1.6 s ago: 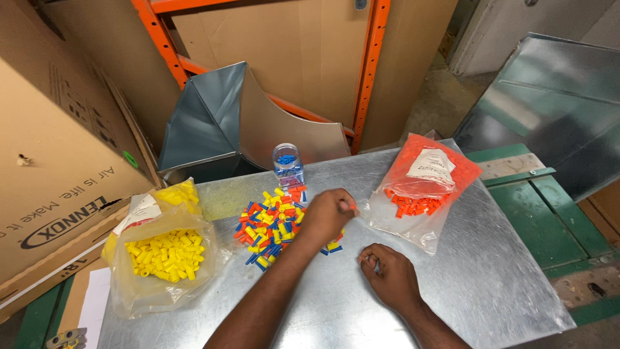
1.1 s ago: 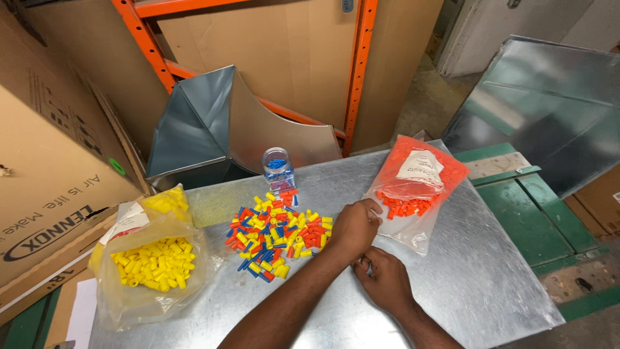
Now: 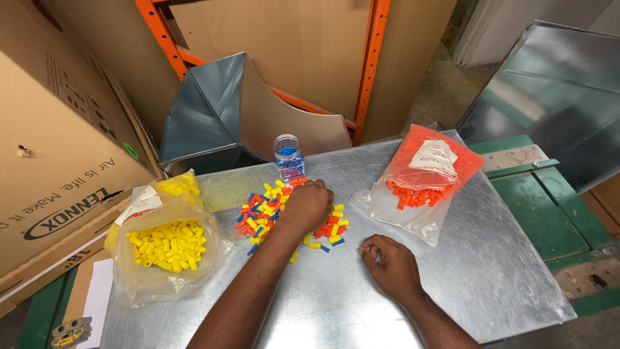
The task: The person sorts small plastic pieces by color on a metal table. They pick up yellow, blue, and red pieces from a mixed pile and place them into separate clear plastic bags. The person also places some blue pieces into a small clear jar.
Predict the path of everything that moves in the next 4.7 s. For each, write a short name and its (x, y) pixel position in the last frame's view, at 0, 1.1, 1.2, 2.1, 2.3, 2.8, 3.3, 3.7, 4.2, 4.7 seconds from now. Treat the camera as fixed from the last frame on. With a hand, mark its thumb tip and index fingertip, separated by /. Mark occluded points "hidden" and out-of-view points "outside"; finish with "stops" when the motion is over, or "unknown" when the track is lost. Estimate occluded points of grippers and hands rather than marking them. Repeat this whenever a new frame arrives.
red plastic piece: hidden (349, 190) (362, 191) hidden hidden hidden hidden hidden hidden hidden
left hand: (333, 207)/(331, 202) (352, 195)/(347, 188) (361, 197)/(361, 190) (312, 184)/(319, 181) (298, 197)/(304, 179) (308, 201)/(307, 182) (310, 197)/(311, 179) (319, 199)/(319, 181) (401, 212)/(406, 196) (300, 198)/(301, 189)

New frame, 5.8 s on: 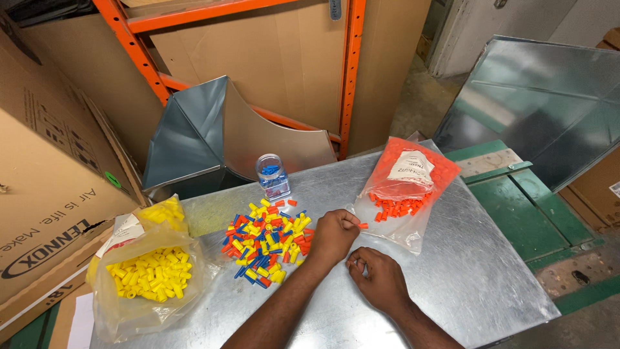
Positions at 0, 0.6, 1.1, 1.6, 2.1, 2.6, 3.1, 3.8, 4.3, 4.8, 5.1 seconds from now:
red plastic piece: (362, 226) (377, 217) hidden hidden hidden hidden hidden hidden hidden hidden hidden
red plastic piece: hidden hidden hidden hidden (299, 199) (352, 213) hidden hidden hidden hidden hidden
red plastic piece: hidden hidden hidden hidden hidden (279, 200) (279, 200) hidden hidden (302, 198) (358, 216)
left hand: (353, 228)/(359, 226) (371, 214)/(378, 208) (289, 211)/(285, 203) (291, 215)/(287, 205) (301, 207)/(297, 194) (351, 219)/(351, 212) (367, 220)/(373, 209) (295, 214)/(284, 199) (293, 213)/(284, 199) (302, 207)/(303, 189) (356, 220)/(363, 223)

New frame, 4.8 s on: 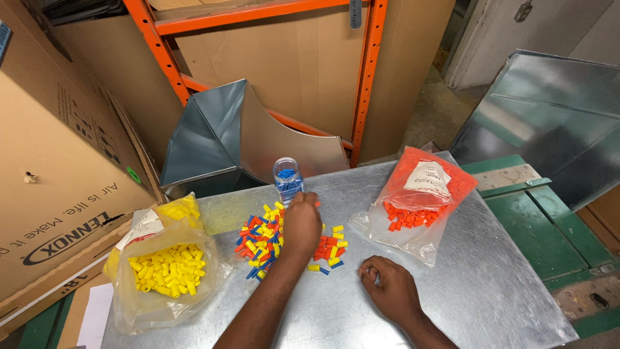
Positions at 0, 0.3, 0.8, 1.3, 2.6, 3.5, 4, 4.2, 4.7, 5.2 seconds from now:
red plastic piece: (317, 204) (372, 225) hidden hidden hidden hidden hidden hidden hidden hidden
yellow plastic piece: hidden hidden hidden (276, 203) (191, 252) hidden hidden hidden hidden hidden
yellow plastic piece: hidden hidden hidden hidden hidden hidden hidden (222, 261) (195, 256) hidden
left hand: (316, 212)/(318, 195) (370, 228)/(377, 231) (352, 229)/(362, 226) (284, 203)/(272, 200) (193, 256)/(186, 248) (266, 208)/(260, 200) (265, 210)/(260, 213) (229, 257)/(224, 258) (198, 262)/(192, 253) (265, 217)/(260, 206)

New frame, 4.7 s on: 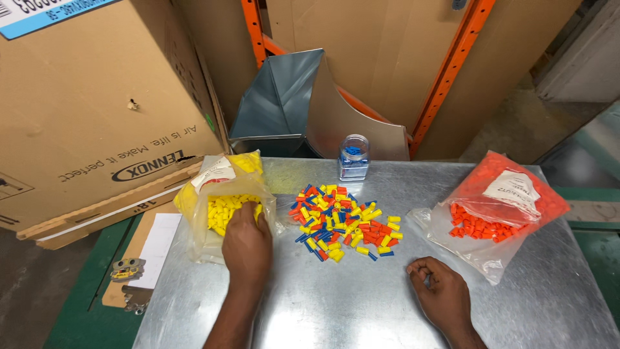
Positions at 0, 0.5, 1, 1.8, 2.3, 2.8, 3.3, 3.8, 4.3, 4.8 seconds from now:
yellow plastic piece: hidden hidden hidden hidden hidden hidden (312, 234) (254, 204) hidden hidden
left hand: (260, 217)/(256, 207) (326, 190)/(322, 178) (329, 174)/(328, 177) (241, 206)/(247, 198) (331, 185)/(331, 175) (338, 191)/(337, 176) (316, 240)/(312, 227) (256, 216)/(249, 199) (331, 196)/(334, 184) (340, 188)/(334, 179)

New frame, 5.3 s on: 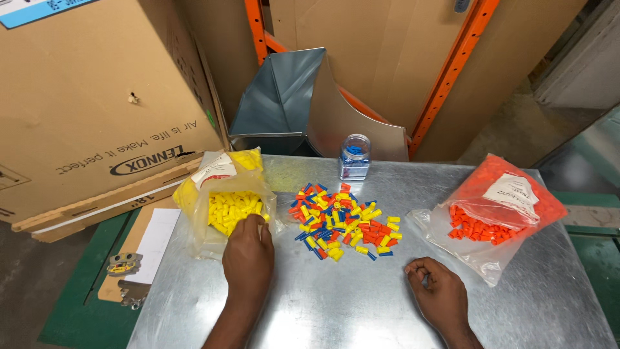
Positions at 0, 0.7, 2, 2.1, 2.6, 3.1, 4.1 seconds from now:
left hand: (264, 228)/(262, 227) (282, 213)/(283, 208) (255, 212)/(247, 196) (256, 208)/(250, 194) (311, 203)/(314, 185) (315, 202)/(307, 174) (263, 213)/(257, 205)

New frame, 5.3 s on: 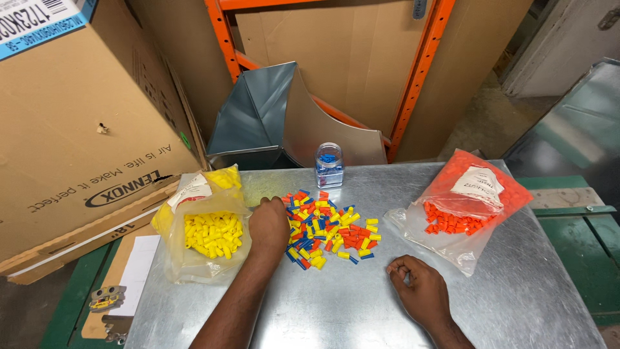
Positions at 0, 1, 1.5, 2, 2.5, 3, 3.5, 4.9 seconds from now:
left hand: (286, 223)/(278, 206) (297, 197)/(291, 188) (297, 195)/(289, 190) (319, 153)/(319, 149) (307, 190)/(305, 187) (319, 188)/(307, 182) (334, 159)/(328, 149) (321, 207)/(322, 192)

